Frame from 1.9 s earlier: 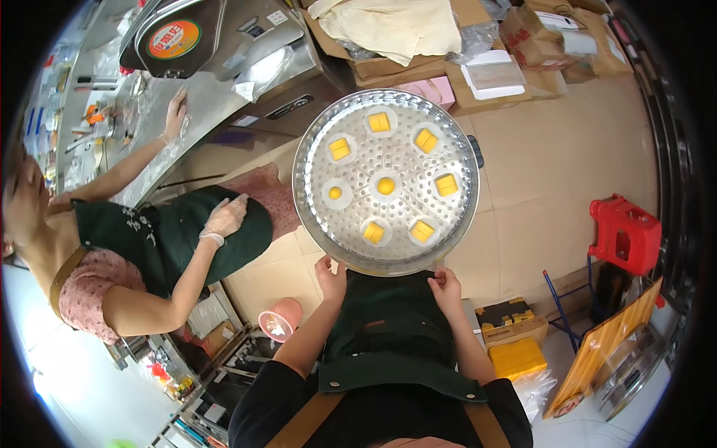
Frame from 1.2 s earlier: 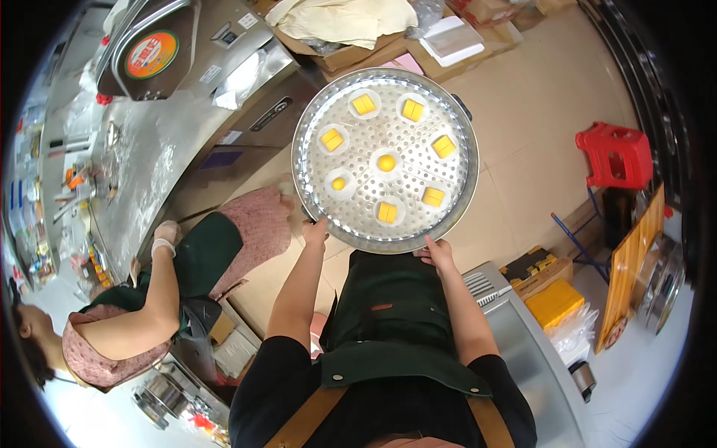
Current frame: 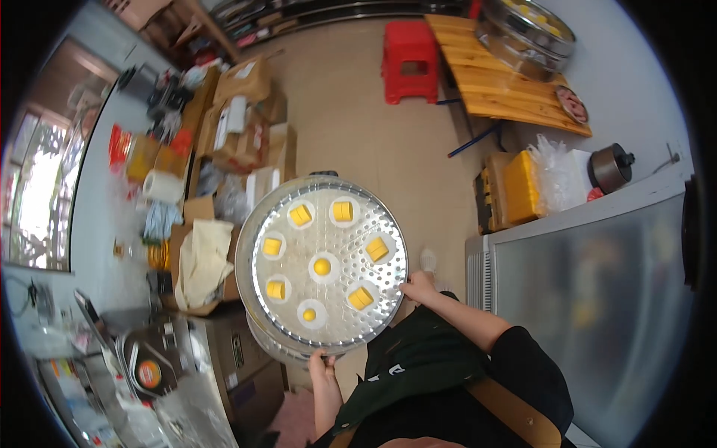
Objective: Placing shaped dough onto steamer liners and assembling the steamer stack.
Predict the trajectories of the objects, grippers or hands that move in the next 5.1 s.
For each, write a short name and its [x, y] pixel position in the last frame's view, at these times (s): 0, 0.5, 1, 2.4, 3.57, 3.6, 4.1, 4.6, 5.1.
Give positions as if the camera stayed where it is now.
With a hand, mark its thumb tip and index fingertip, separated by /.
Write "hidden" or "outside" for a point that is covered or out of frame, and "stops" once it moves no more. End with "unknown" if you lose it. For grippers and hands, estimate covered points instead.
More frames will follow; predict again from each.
round steel steamer tray with yellow dough pieces: [323, 265] [398, 137] [420, 56] outside outside outside outside [513, 10] [512, 8]
left hand: [322, 350]/[321, 349] [358, 250]/[356, 246] [333, 127]/[333, 126] outside outside outside outside/[482, 1] [457, 8]/[457, 20] [471, 12]/[474, 19]
right hand: [400, 287]/[403, 287] [475, 183]/[479, 192] [492, 88]/[499, 99] [506, 17]/[510, 25] [518, 19]/[519, 27] [518, 19]/[519, 27] [516, 18]/[519, 30] [502, 50]/[499, 55] [503, 50]/[499, 54]

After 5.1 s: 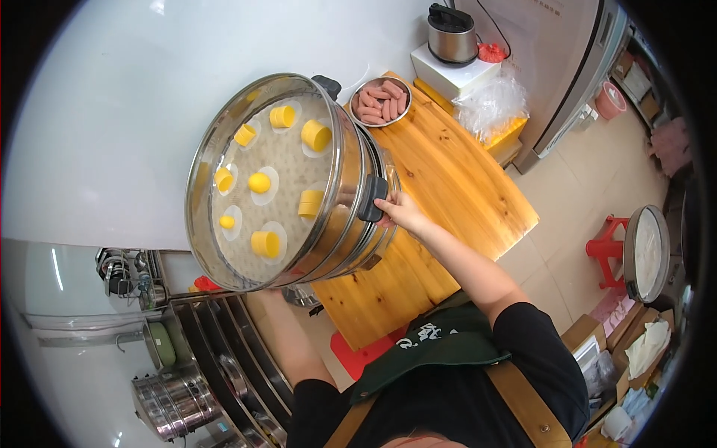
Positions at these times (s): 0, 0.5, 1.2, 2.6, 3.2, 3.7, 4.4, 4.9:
left hand: [251, 269]/[259, 261] [247, 259]/[256, 255] [249, 263]/[257, 262] [438, 392]/[442, 389] [480, 404]/[477, 408] [415, 440]/[420, 436] outside [264, 417]/[266, 419]
right hand: [375, 199]/[381, 207] [375, 203]/[385, 209] [378, 208]/[386, 210] [428, 306]/[429, 304] [428, 344]/[427, 334] [427, 335]/[431, 329] [326, 392]/[329, 387] [286, 362]/[291, 356]

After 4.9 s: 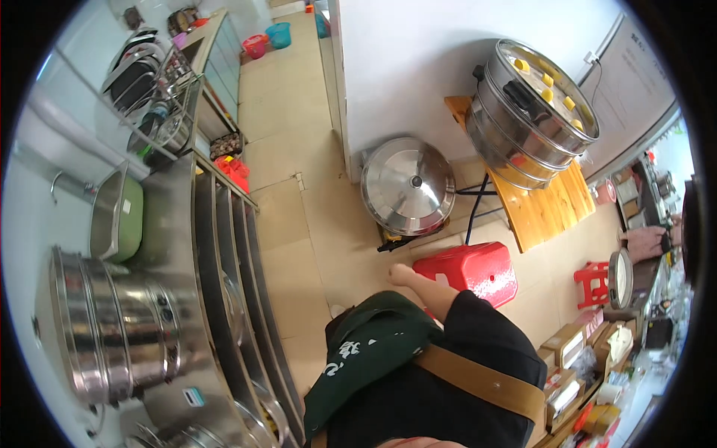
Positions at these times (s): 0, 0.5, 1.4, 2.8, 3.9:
left hand: [292, 370]/[295, 374] [259, 243]/[258, 244] [236, 114]/[235, 119] [288, 20]/[286, 23] [325, 3]/[325, 4]
right hand: [387, 280]/[391, 276] [413, 266]/[415, 270] [299, 108]/[303, 110] [342, 48]/[342, 51] outside

